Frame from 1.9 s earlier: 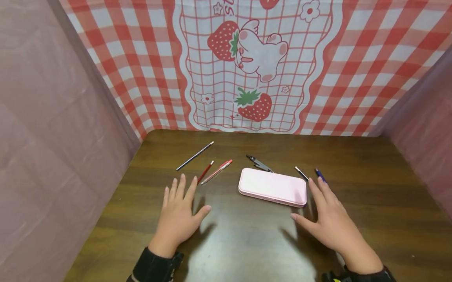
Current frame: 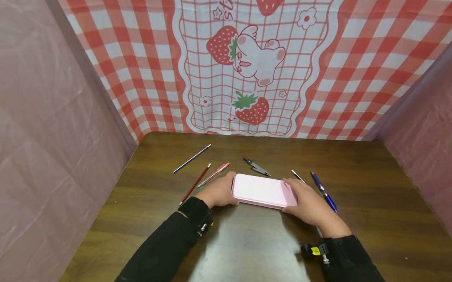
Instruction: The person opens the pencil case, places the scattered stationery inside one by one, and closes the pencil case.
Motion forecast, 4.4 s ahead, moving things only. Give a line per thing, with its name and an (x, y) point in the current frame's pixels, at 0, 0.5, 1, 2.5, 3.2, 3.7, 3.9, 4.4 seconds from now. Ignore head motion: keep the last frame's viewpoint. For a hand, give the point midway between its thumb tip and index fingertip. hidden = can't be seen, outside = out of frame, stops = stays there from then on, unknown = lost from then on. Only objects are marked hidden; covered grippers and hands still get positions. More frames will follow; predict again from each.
pink pencil case: (264, 192) (264, 189) (253, 189) (252, 194) (251, 194) (251, 194) (252, 195) (250, 192)
left hand: (242, 188) (242, 185) (233, 184) (233, 192) stops
right hand: (287, 193) (288, 191) (274, 192) (260, 209) (260, 202) (255, 205) (257, 207) (256, 199)

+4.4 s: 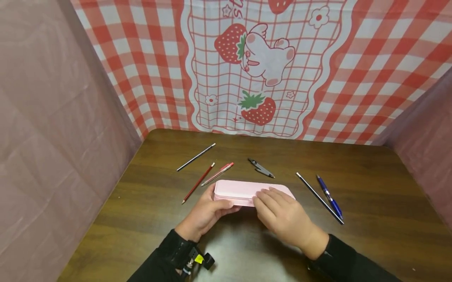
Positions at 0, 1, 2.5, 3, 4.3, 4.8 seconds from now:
pink pencil case: (254, 193) (254, 193) (251, 216) (251, 216) (251, 206) (251, 207)
left hand: (235, 192) (234, 190) (229, 215) (229, 218) stops
right hand: (261, 201) (282, 191) (279, 203) (279, 200) (281, 177) (280, 183)

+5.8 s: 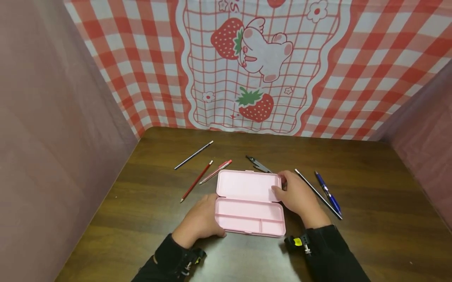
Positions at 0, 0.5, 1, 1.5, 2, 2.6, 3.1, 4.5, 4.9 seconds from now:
beige eraser: hidden hidden hidden hidden hidden hidden (330, 248) (270, 217) (269, 220)
right hand: (279, 181) (288, 187) (302, 203) (309, 213) (320, 237) (336, 243) (339, 245) (273, 216) (271, 220)

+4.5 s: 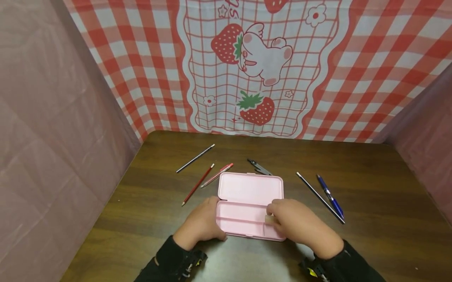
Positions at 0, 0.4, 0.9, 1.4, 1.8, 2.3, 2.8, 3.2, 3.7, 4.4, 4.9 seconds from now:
beige eraser: (271, 220) (270, 223) (272, 228) stops
blue pen: (331, 196) (331, 196) (331, 196) (331, 196) (331, 196) (331, 196) (331, 196) (331, 196) (326, 187) (326, 186) (317, 181)
right hand: (274, 220) (271, 223) (274, 228) (274, 228) (274, 228) (288, 209) (314, 190) (324, 189) (333, 195) (332, 194) (322, 188)

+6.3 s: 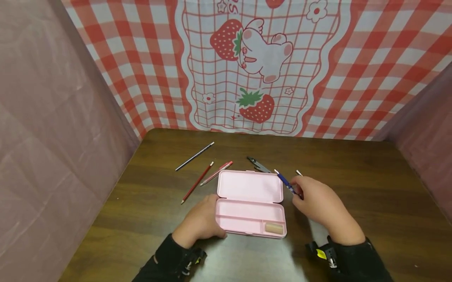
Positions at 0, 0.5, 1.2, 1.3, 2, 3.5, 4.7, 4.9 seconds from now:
blue pen: (292, 188) (266, 203) (248, 209) (245, 208) (241, 205) (249, 204) stops
dark blue striped pencil: (299, 173) (299, 173) (299, 173) (299, 173) (299, 173) (299, 173) (299, 173) (320, 194)
right hand: (294, 191) (273, 205) (261, 211) (258, 209) (255, 207) (292, 180) (324, 188) (324, 191)

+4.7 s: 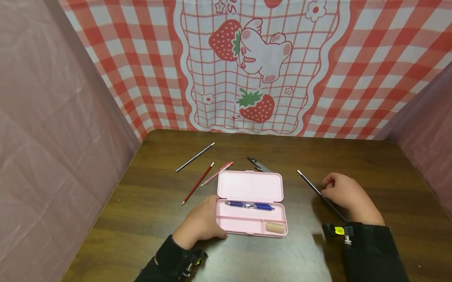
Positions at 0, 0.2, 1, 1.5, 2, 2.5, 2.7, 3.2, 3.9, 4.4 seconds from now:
dark blue striped pencil: (321, 194) (320, 194) (318, 196) (317, 192) (306, 189) (292, 193) (288, 197) (265, 207) (251, 214) (249, 214)
right hand: (326, 188) (326, 191) (321, 196) (320, 192) (308, 190) (296, 197) (291, 199) (275, 210) (259, 211) (256, 212)

